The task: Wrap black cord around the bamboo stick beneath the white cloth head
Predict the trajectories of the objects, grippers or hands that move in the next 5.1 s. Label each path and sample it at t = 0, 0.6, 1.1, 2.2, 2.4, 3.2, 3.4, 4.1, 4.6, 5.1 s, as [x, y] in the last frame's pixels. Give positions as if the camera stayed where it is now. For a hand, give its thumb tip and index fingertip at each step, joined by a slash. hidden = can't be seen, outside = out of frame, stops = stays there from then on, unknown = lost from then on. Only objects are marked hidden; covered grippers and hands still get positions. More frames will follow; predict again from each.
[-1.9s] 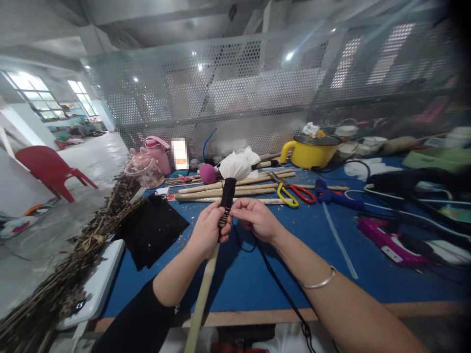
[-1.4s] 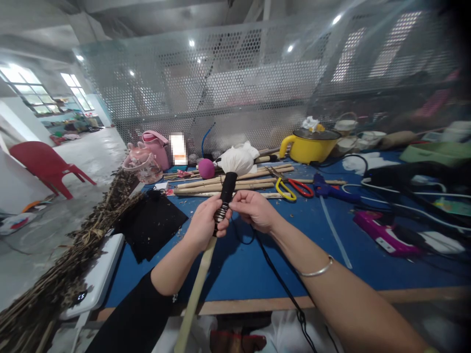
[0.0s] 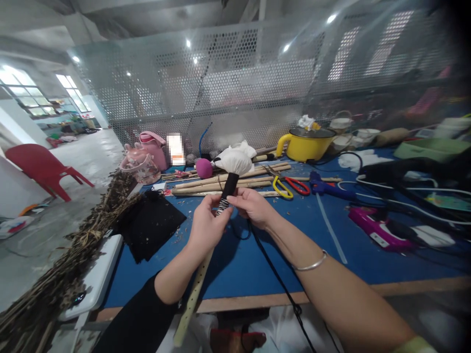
black cord: [269, 265] [265, 260] [265, 259] [267, 262] [262, 262] stops
left hand: [234, 208]/[225, 200] [224, 200]/[227, 204] [223, 199]/[226, 201] [232, 205]/[226, 203] [225, 198]/[225, 202] [223, 197]/[224, 191] [223, 198]/[229, 197] [230, 204]/[219, 198] [231, 204]/[223, 198] [235, 212]/[227, 203]

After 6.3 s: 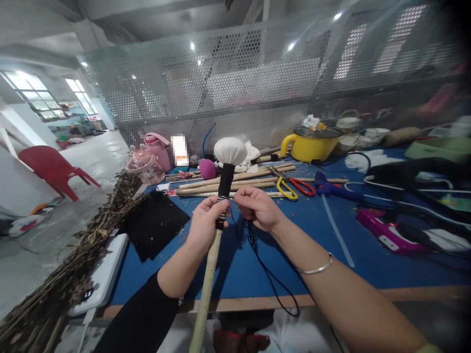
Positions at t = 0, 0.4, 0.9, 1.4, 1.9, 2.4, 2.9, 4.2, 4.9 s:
bamboo stick with white cloth head: [216, 242] [215, 243] [215, 246] [193, 229] [196, 237] [199, 231] [202, 228] [189, 246] [200, 222]
black cord: [261, 263] [261, 263] [262, 264] [271, 275] [281, 290] [259, 234] [246, 210] hidden [251, 224]
left hand: [229, 200]/[227, 204] [229, 199]/[229, 206] [229, 197]/[231, 212] [191, 183]/[194, 195] [194, 190]/[199, 201] [196, 188]/[200, 199] [197, 188]/[203, 200] [207, 178]/[210, 196] [198, 180]/[204, 190]
right hand: [235, 197]/[240, 201] [233, 196]/[238, 201] [224, 203]/[223, 200] unknown

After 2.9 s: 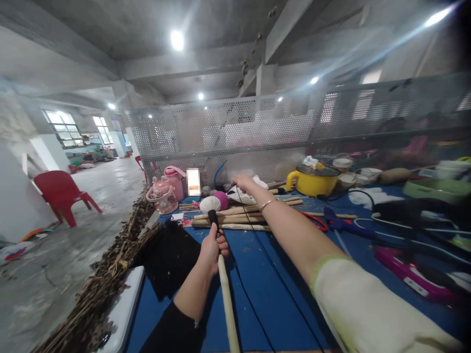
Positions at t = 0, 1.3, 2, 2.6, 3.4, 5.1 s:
bamboo stick with white cloth head: [222, 263] [223, 279] [221, 256] [221, 257] [218, 264] [219, 259]
black cord: [261, 245] hidden [268, 261] [256, 239] [290, 245] [269, 242]
left hand: [216, 220]/[221, 232] [239, 213]/[238, 230] [218, 212]/[224, 223] [215, 214]/[222, 225] [213, 216]/[219, 225] [217, 214]/[222, 228]

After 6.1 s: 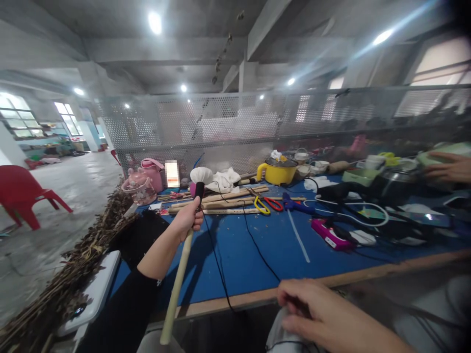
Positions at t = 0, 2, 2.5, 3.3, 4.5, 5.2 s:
bamboo stick with white cloth head: [187, 245] [190, 254] [190, 255] [194, 246] [214, 245] [210, 247]
black cord: [261, 255] hidden hidden [226, 265] [241, 264] [244, 264]
left hand: [202, 196]/[200, 210] [215, 215]/[207, 227] [215, 215]/[207, 227] [218, 205]/[214, 213] [220, 206]/[220, 217] [218, 211]/[218, 215]

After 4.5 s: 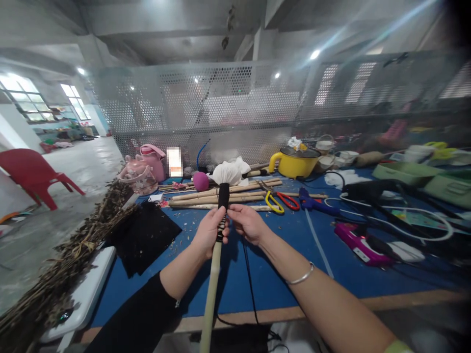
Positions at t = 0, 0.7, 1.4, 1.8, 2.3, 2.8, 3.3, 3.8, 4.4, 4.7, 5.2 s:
bamboo stick with white cloth head: [217, 251] [213, 254] [211, 255] [207, 252] [210, 249] [209, 251] [208, 254] [209, 254] [212, 253] [209, 254] [211, 245]
black cord: [249, 277] [253, 278] [256, 280] [256, 277] [256, 276] [256, 278] [255, 279] [255, 279] [257, 282] [257, 274] [255, 272]
left hand: [226, 206]/[226, 218] [224, 211]/[224, 215] [226, 215]/[219, 213] [222, 212]/[220, 213] [221, 213]/[222, 215] [218, 213]/[222, 218] [218, 211]/[220, 215] [218, 212]/[220, 216] [223, 213]/[224, 218] [228, 218]/[219, 216] [222, 212]/[224, 217]

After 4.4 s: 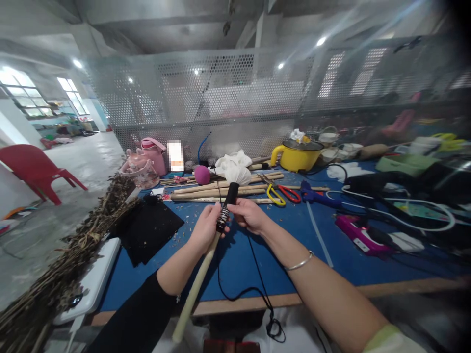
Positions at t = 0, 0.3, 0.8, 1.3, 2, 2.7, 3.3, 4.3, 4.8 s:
black cord: [258, 271] [257, 263] [256, 261] [258, 264] [258, 264] [259, 266] stops
left hand: [225, 206]/[225, 210] [230, 210]/[221, 209] [223, 205]/[226, 209] [228, 208]/[224, 209] [223, 205]/[224, 209] [231, 216]/[223, 209] [228, 208]/[224, 206] stops

